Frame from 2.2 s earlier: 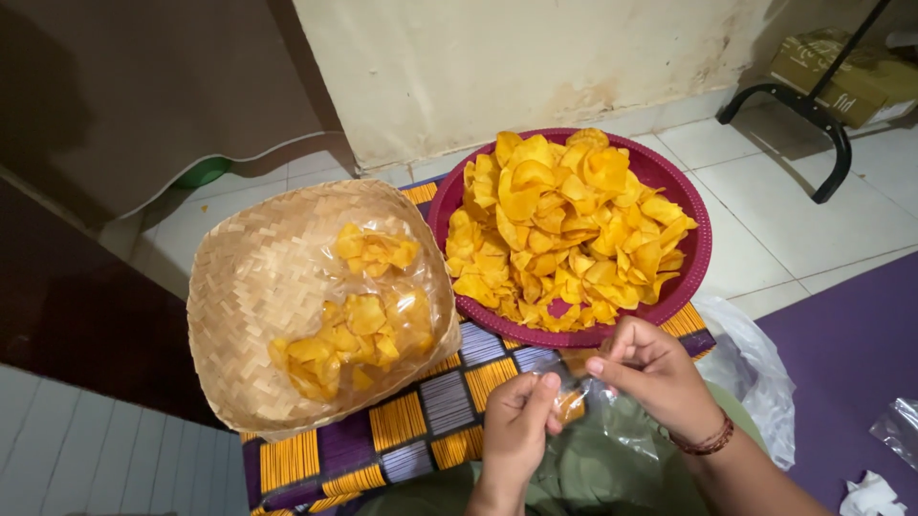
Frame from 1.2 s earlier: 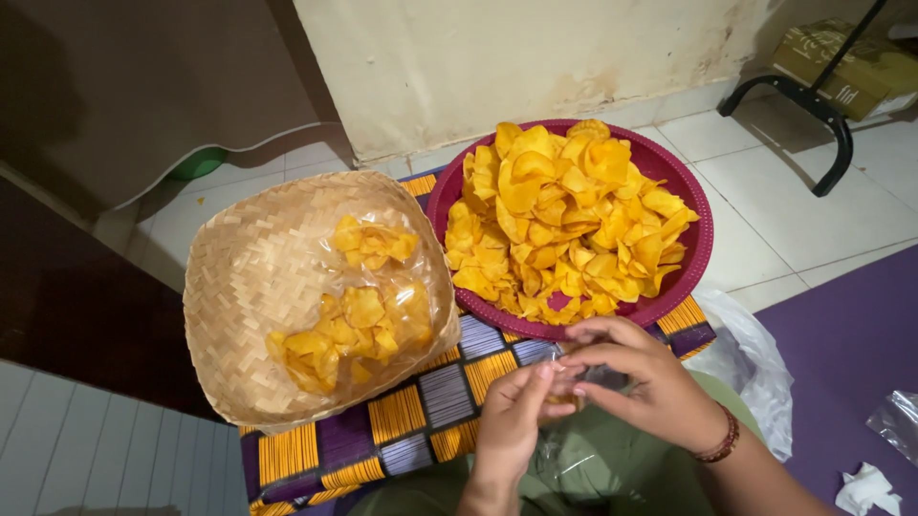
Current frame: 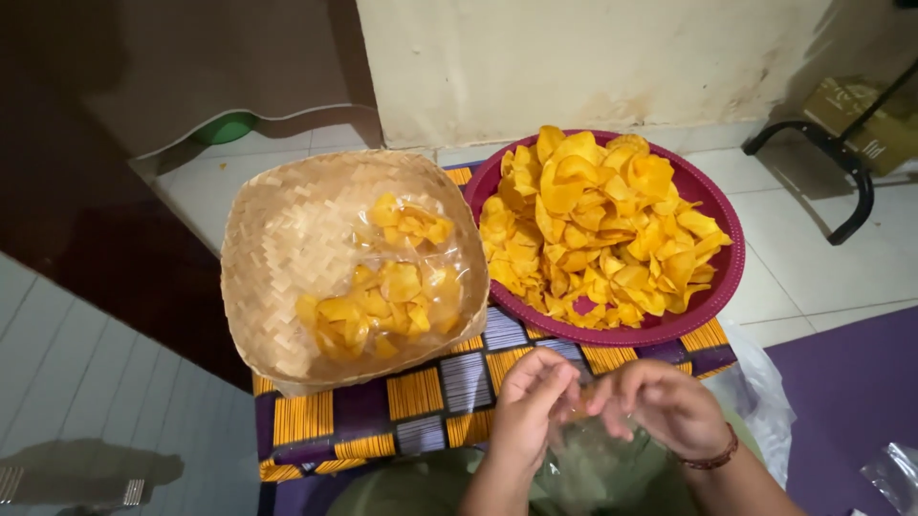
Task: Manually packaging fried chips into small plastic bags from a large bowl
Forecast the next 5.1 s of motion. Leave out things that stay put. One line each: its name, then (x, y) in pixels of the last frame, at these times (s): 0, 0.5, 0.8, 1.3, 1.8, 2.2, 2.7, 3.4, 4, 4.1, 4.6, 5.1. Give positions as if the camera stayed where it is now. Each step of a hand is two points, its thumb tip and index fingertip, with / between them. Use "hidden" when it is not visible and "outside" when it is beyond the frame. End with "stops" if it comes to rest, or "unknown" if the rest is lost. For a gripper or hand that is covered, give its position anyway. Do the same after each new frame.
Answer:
clear plastic bag: (591, 447) (588, 430) (584, 445) (571, 419) (562, 404) (530, 370) (522, 383) (533, 374) stops
small yellow chip: hidden hidden hidden hidden hidden hidden hidden hidden hidden (524, 276) (524, 388) (522, 390)
left hand: (568, 370)/(570, 371) (577, 410)/(564, 340) (580, 423)/(593, 386) (581, 436)/(588, 366) (578, 423)/(582, 367) (534, 377)/(531, 335) (524, 376)/(524, 338) stops
right hand: (648, 387)/(628, 408) (601, 400)/(605, 394) (584, 420)/(591, 423) (585, 450)/(588, 442) (593, 455)/(576, 428) (557, 282)/(552, 277) (536, 252)/(521, 234) (545, 262)/(532, 252) (536, 253)/(530, 242) (540, 267)/(535, 263) (535, 265)/(520, 256) (516, 288)/(512, 275)

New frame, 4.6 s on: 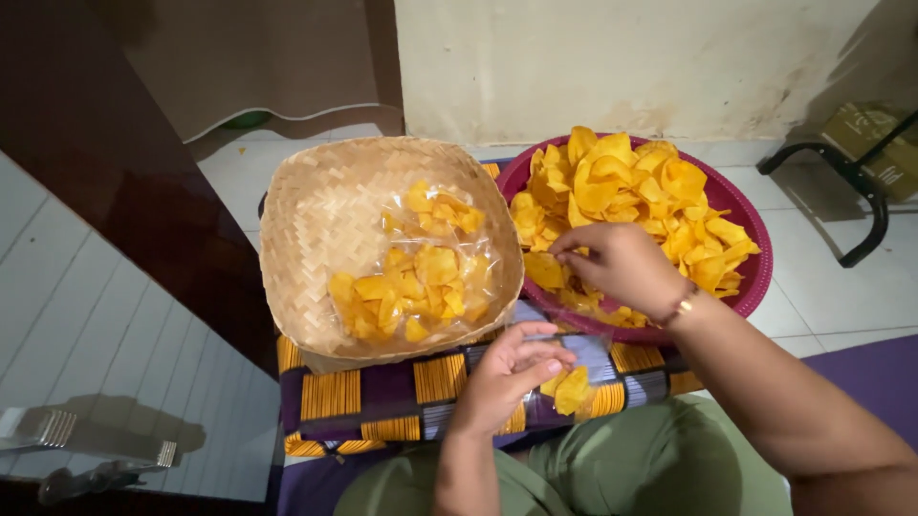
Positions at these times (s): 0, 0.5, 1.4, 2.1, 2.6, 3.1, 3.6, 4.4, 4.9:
clear plastic bag: (571, 370) (567, 367) (574, 371) (572, 366) (574, 362) (574, 356) (576, 341) (568, 268) (561, 278)
oval yellow chip: (574, 390) (571, 391) (577, 399) (575, 395) (575, 392) (575, 390) (584, 370) (577, 310) (565, 327)
small yellow chip: (554, 381) (551, 383) (557, 389) (555, 387) (555, 384) (555, 382) (561, 360) (542, 285) (531, 306)
pale yellow chip: hidden hidden hidden (577, 249) (550, 304) (562, 329) (561, 325) (549, 266) (543, 291)
rounded yellow chip: hidden hidden hidden hidden hidden (561, 298) (558, 287) (600, 205) (595, 232)
left hand: (554, 367)/(556, 332) (554, 367)/(554, 331) (558, 372)/(559, 335) (555, 369)/(556, 333) (555, 365)/(552, 326) (554, 363)/(551, 327) (553, 355)/(553, 306) (557, 308)/(564, 257) (560, 330)/(563, 274)
right hand: (572, 261)/(557, 251) (548, 283)/(543, 271) (580, 276)/(561, 269) (597, 261)/(590, 245) (577, 312)/(557, 292) (586, 302)/(576, 296) (584, 287)/(574, 288) (633, 215)/(628, 221) (633, 236)/(617, 244)

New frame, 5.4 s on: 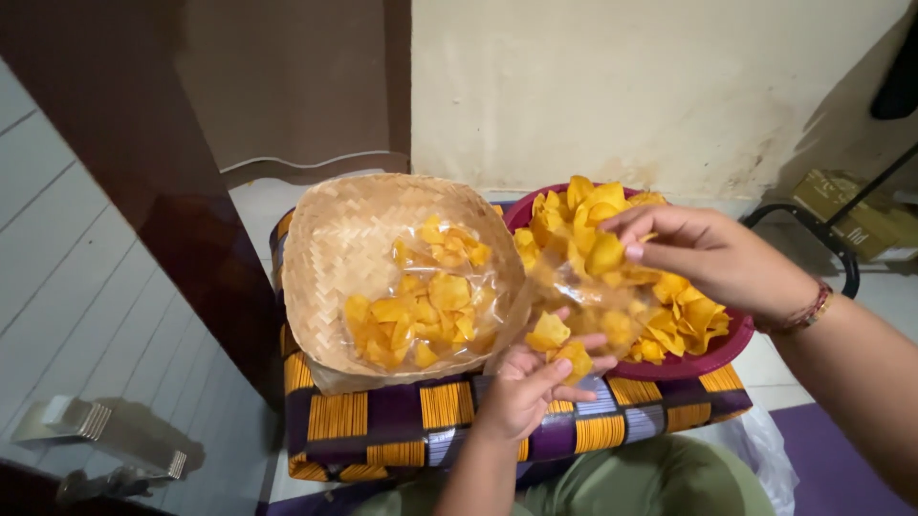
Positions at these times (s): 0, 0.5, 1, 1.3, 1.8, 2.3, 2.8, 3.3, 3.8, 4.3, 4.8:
clear plastic bag: (577, 308) (577, 313) (571, 301) (574, 305) (574, 302) (590, 305) (597, 312) (597, 309) (594, 309) (597, 310) (596, 318)
rounded yellow chip: (604, 254) (605, 298) (580, 313) (581, 318) (583, 316) (595, 317) hidden hidden hidden hidden hidden
yellow chip: hidden hidden hidden hidden hidden (646, 266) (592, 333) (595, 335) (594, 331) hidden hidden
curved yellow chip: hidden hidden hidden hidden hidden hidden hidden hidden (684, 235) (601, 328) (603, 334)
left hand: (566, 365)/(569, 307) (565, 370)/(569, 318) (564, 361)/(549, 302) (568, 365)/(555, 305) (568, 361)/(556, 305) (573, 362)/(563, 304) (584, 369)/(573, 307) (585, 367)/(577, 302) (582, 364)/(574, 306) stops
right hand: (635, 254)/(620, 256) (635, 298)/(622, 303) (649, 300)/(648, 304) (611, 330)/(617, 319) (613, 335)/(603, 323) (686, 261)/(683, 256) (631, 263)/(618, 255) (623, 350)/(631, 325) (700, 250)/(715, 214) (679, 268)/(663, 263) (616, 313)/(620, 307)

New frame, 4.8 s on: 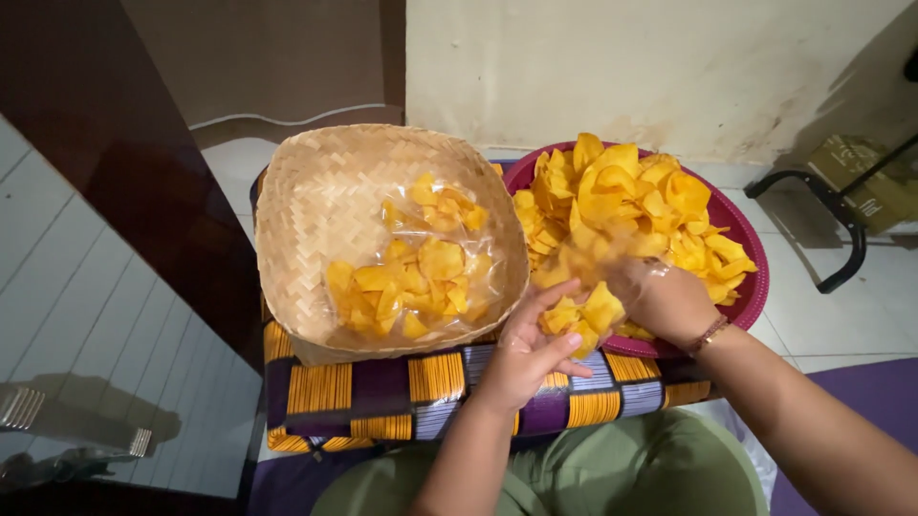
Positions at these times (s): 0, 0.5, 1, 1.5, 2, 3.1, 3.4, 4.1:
yellow chip: hidden hidden (583, 278) (568, 296) stops
right hand: (617, 286)/(621, 280) (696, 217)/(696, 205) (625, 269)/(609, 245) (644, 322)/(657, 320) (636, 306)/(641, 296) (650, 305)/(647, 293) (649, 309)/(643, 296) (717, 217)/(717, 185)

